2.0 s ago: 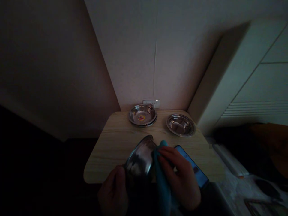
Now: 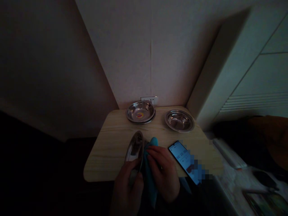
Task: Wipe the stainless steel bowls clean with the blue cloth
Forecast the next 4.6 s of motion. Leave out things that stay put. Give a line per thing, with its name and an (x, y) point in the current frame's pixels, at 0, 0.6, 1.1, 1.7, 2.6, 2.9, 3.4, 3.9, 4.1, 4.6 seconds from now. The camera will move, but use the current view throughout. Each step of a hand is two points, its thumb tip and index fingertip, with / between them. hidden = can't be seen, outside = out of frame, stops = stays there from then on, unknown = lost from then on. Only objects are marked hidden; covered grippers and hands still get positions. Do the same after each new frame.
stainless steel bowl: (136, 156) (140, 154) (139, 161) (141, 163) (138, 164) (137, 166) (138, 164) (136, 168) stops
blue cloth: (150, 165) (154, 152) (151, 166) (152, 163) (156, 139) (155, 139) (147, 153) (154, 139) (150, 142) (154, 141)
left hand: (140, 169)/(143, 160) (128, 167)/(136, 170) (128, 168)/(134, 170) (130, 166)/(136, 168) (129, 163)/(136, 172) (128, 162)/(135, 172) (128, 165)/(135, 172) (127, 162)/(133, 171) stops
right hand: (149, 157)/(144, 152) (140, 162)/(134, 157) (146, 150)/(139, 146) (148, 153)/(143, 150) (142, 158)/(136, 155) (142, 157)/(135, 155) (145, 151)/(138, 148) (141, 156)/(134, 153) (141, 155)/(135, 152) (141, 159)/(133, 155)

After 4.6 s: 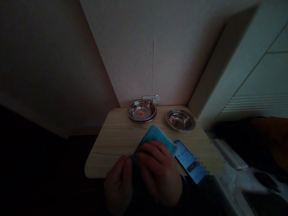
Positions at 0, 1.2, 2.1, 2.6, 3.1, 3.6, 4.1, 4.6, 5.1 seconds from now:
stainless steel bowl: (136, 166) (142, 158) (140, 159) (137, 161) (142, 158) (138, 155) (141, 158) (138, 151) (143, 157)
blue cloth: (155, 140) (157, 163) (151, 146) (158, 140) (153, 160) (156, 142) (153, 160) (156, 142) (170, 165)
left hand: (128, 160)/(134, 170) (130, 157)/(135, 162) (129, 164)/(135, 172) (129, 162)/(136, 170) (129, 163)/(135, 174) (128, 162)/(135, 170) (130, 162)/(136, 172) (128, 161)/(134, 171) (118, 165)/(126, 167)
right hand: (141, 157)/(134, 152) (158, 149)/(153, 141) (148, 146)/(141, 141) (142, 149)/(136, 146) (145, 141)/(142, 141) (141, 146)/(137, 146) (146, 139)/(144, 140) (139, 150)/(134, 150) (165, 136)/(162, 137)

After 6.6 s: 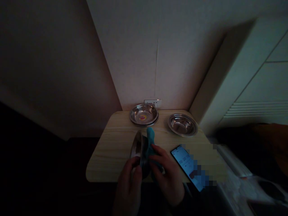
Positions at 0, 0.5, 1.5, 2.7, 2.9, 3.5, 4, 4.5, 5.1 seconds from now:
stainless steel bowl: (141, 153) (142, 157) (139, 163) (137, 163) (143, 164) (144, 161) (140, 158) (144, 164) (143, 163)
blue cloth: (151, 147) (153, 149) (159, 143) (156, 143) (155, 152) (156, 160) (157, 148) (155, 164) (157, 158)
left hand: (139, 164)/(140, 159) (134, 163)/(137, 161) (130, 166)/(134, 175) (129, 165)/(135, 175) (129, 166)/(135, 179) (129, 166)/(134, 178) (130, 166)/(134, 179) stops
right hand: (152, 163)/(147, 159) (152, 164)/(148, 157) (145, 155)/(139, 154) (143, 156)/(138, 156) (145, 155)/(140, 153) (148, 148)/(143, 147) (145, 154)/(140, 152) (148, 154)/(144, 151) (151, 161)/(147, 157)

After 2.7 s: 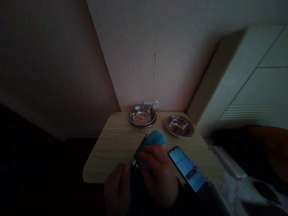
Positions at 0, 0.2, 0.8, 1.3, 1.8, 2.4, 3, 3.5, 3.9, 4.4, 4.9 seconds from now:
stainless steel bowl: (135, 162) (141, 162) (142, 160) (138, 157) (142, 162) (141, 162) (140, 164) (138, 164) (139, 163) (141, 158) (138, 153)
blue cloth: (154, 142) (153, 151) (154, 159) (155, 147) (153, 163) (154, 157) (166, 162) (174, 165) (173, 166) (157, 145) (153, 154)
left hand: (128, 164)/(133, 174) (128, 164)/(133, 178) (128, 164)/(132, 177) (129, 164)/(133, 178) (129, 164)/(132, 178) (129, 163)/(132, 179) (115, 167)/(121, 180) (113, 164)/(119, 177) (115, 165)/(120, 179) (130, 166)/(135, 166) (137, 174)/(139, 166)
right hand: (141, 155)/(136, 154) (143, 154)/(138, 152) (146, 148)/(141, 146) (143, 153)/(139, 151) (146, 153)/(142, 150) (149, 159)/(145, 156) (159, 138)/(157, 139) (173, 141)/(169, 141) (173, 142)/(170, 142) (151, 162)/(147, 158) (146, 171)/(141, 166)

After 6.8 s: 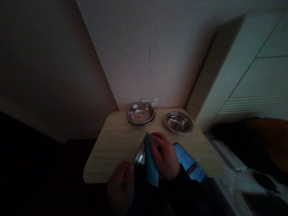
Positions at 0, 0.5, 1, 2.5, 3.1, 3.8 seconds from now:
stainless steel bowl: (141, 160) (142, 159) (140, 161) (137, 165) (132, 153) (133, 159)
blue cloth: (151, 161) (152, 164) (151, 162) (151, 144) (144, 155) (150, 136)
left hand: (130, 166)/(135, 175) (131, 165)/(137, 172) (128, 167)/(133, 176) (129, 164)/(134, 171) (118, 163)/(124, 162) (120, 162)/(127, 162)
right hand: (150, 145)/(144, 141) (149, 150)/(145, 145) (150, 147)/(144, 140) (143, 166)/(136, 158) (145, 168)/(139, 160) (138, 151)/(131, 146)

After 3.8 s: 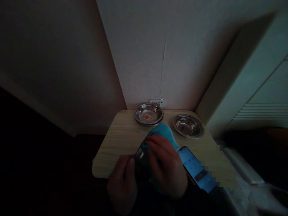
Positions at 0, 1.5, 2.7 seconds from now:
stainless steel bowl: (142, 159) (144, 157) (140, 151)
blue cloth: (161, 138) (169, 163) (155, 147)
left hand: (130, 161)/(136, 162) (122, 150)/(126, 154) (129, 153)/(134, 159)
right hand: (149, 152)/(142, 146) (168, 141)/(162, 137) (147, 165)/(138, 155)

